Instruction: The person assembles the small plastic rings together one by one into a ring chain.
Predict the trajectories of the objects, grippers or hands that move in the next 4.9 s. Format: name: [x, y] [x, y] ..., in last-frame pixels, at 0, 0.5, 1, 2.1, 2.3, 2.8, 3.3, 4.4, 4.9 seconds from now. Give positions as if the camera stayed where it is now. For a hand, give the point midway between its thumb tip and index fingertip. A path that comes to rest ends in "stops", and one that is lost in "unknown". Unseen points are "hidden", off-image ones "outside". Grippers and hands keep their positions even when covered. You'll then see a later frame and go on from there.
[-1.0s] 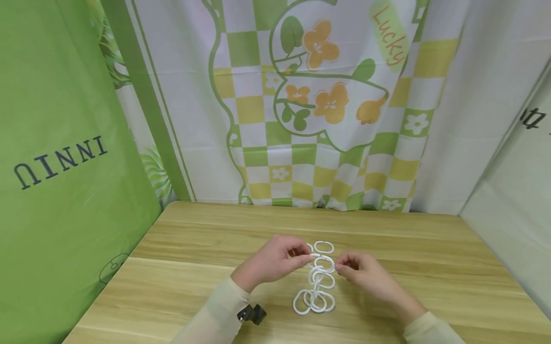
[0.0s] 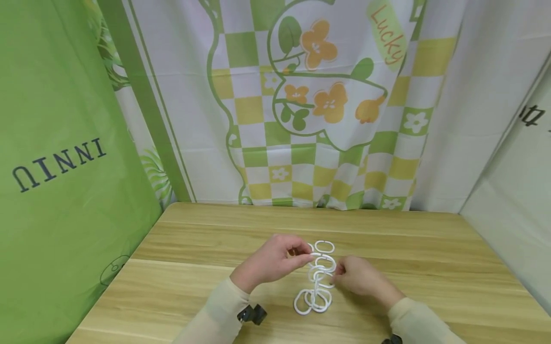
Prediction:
white plastic ring: [324, 263] [324, 263] [325, 264] [325, 267] [326, 268] [328, 271] [329, 273] hidden hidden
white plastic ring: [324, 280] [342, 285] [351, 286] [348, 269] [345, 270] [338, 274] [336, 276] [334, 270] [328, 265]
left hand: [315, 258] [315, 258] [317, 260] [321, 263] [322, 264] [324, 266] [324, 268] [324, 269] [322, 263]
right hand: [338, 278] [348, 276] [356, 274] [349, 255] [346, 256] [340, 260] stops

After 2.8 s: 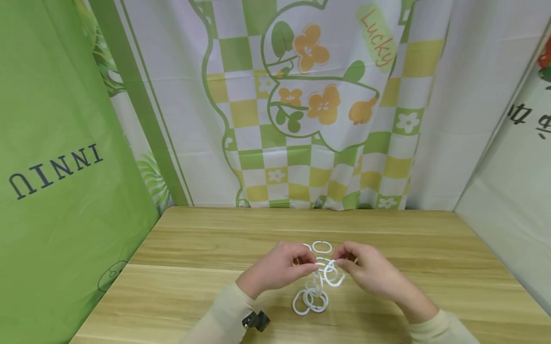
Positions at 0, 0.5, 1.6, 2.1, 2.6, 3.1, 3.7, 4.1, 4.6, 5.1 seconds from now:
white plastic ring: [334, 273] [332, 275] [329, 269] [323, 265] [323, 265] [322, 263] [321, 262] [320, 263] stops
white plastic ring: [323, 264] [323, 264] [323, 264] [323, 264] [323, 264] [323, 264] [323, 264] [325, 266] [330, 266] [336, 255]
right hand: [337, 260] [335, 264] [336, 260] [334, 260] [338, 249] [335, 262] [334, 259] [336, 260] [338, 259] [343, 248]

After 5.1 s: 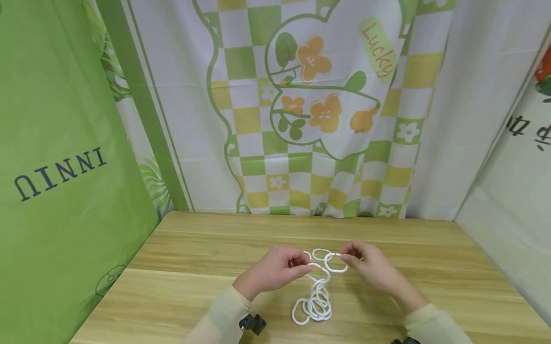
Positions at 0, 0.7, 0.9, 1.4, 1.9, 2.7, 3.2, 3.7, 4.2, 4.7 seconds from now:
white plastic ring: [337, 263] [328, 280] [327, 282] [329, 285] [327, 284] [316, 270] [316, 269] [316, 270] [316, 274] [318, 277]
white plastic ring: [322, 254] [322, 254] [322, 254] [322, 254] [322, 254] [322, 254] [322, 254] [321, 260] [335, 250] [330, 262]
right hand: [344, 255] [334, 268] [332, 272] [332, 275] [330, 273] [329, 257] [332, 245] [333, 256] [342, 245] [336, 252]

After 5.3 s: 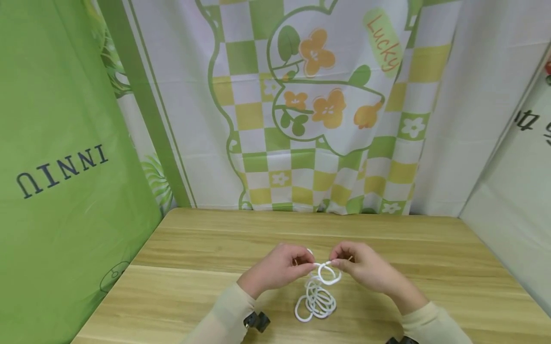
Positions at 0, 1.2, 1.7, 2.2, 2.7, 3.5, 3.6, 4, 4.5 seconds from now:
white plastic ring: [330, 273] [327, 277] [323, 268] [318, 264] [318, 262] [317, 261] [316, 261] [316, 263] [318, 266]
white plastic ring: [308, 252] [308, 252] [308, 252] [308, 252] [308, 252] [319, 257] [321, 258] [327, 260] [328, 250]
left hand: [318, 266] [317, 267] [316, 268] [312, 261] stops
right hand: [334, 261] [332, 266] [330, 259] [327, 248] [319, 249] [326, 257] [329, 257] [334, 253] [334, 241]

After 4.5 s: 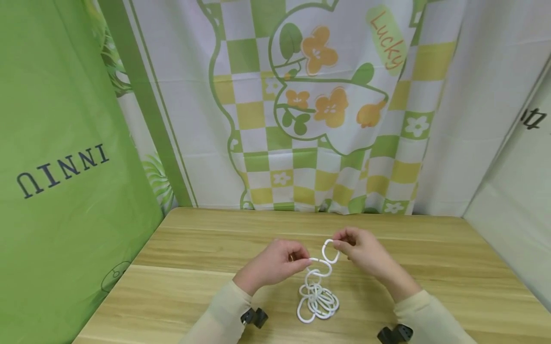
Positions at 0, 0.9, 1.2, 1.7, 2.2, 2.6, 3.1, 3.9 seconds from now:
white plastic ring chain: [319, 294] [318, 295] [318, 295] [319, 297] [326, 296] [328, 290] [324, 262] [327, 262]
white plastic ring: [320, 268] [322, 267] [323, 267] [327, 272] [338, 272] [354, 262] [381, 261] [386, 271]
white plastic ring: [331, 251] [325, 271] [326, 269] [329, 268] [347, 255] [368, 248] [402, 257] [408, 274]
left hand: [314, 262] [315, 262] [316, 262] [321, 269] [317, 305] [294, 307] [256, 269] [250, 258]
right hand: [336, 241] [331, 258] [329, 255] [335, 254] [354, 245] [375, 239] [408, 246] [416, 268]

